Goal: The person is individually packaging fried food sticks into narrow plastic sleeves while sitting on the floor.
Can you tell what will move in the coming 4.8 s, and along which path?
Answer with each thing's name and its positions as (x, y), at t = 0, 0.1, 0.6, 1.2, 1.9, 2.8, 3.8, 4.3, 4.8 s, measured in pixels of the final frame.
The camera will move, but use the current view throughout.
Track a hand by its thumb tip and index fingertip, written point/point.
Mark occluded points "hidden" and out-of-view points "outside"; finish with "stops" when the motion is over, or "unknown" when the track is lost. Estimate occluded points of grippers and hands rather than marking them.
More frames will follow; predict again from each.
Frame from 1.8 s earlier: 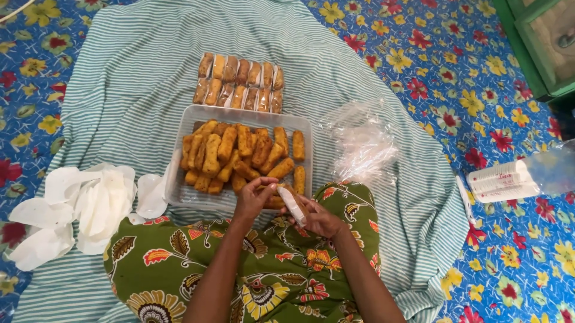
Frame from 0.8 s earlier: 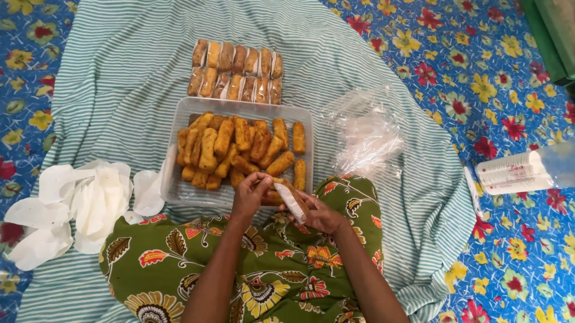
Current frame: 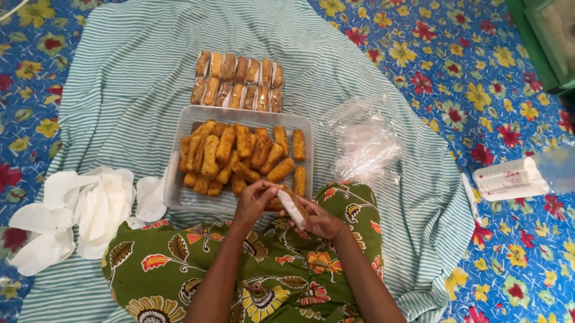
fried stick in clear sleeve with white paper liner: (293, 206) (293, 208) (292, 207) (294, 208) (293, 206) (294, 207) (294, 209) (294, 203) (297, 183)
right hand: (301, 224)/(285, 196) (301, 225)/(284, 198) (304, 226)/(286, 197) (303, 225)/(285, 197) (302, 223)/(284, 195) (303, 224)/(285, 196) (303, 226)/(286, 197) (304, 219)/(291, 190) (288, 209)/(301, 172)

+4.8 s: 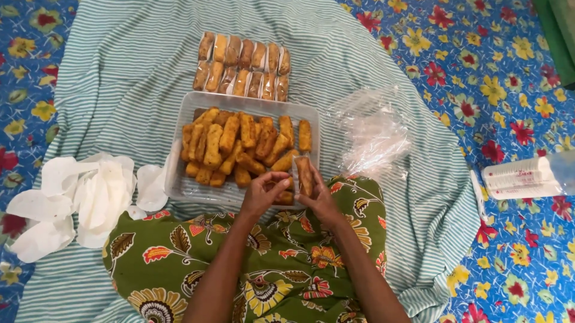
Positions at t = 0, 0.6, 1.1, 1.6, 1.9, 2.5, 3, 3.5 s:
fried stick in clear sleeve with white paper liner: (304, 177) (296, 183) (297, 190) (310, 160) (328, 106) (310, 60) (304, 56) (299, 61)
right hand: (294, 204)/(308, 166) (291, 202)/(300, 170) (295, 212)/(303, 178) (306, 175)/(315, 148) (323, 116)/(332, 98) (307, 63)/(312, 56) (300, 58)/(307, 52) (298, 68)/(302, 64)

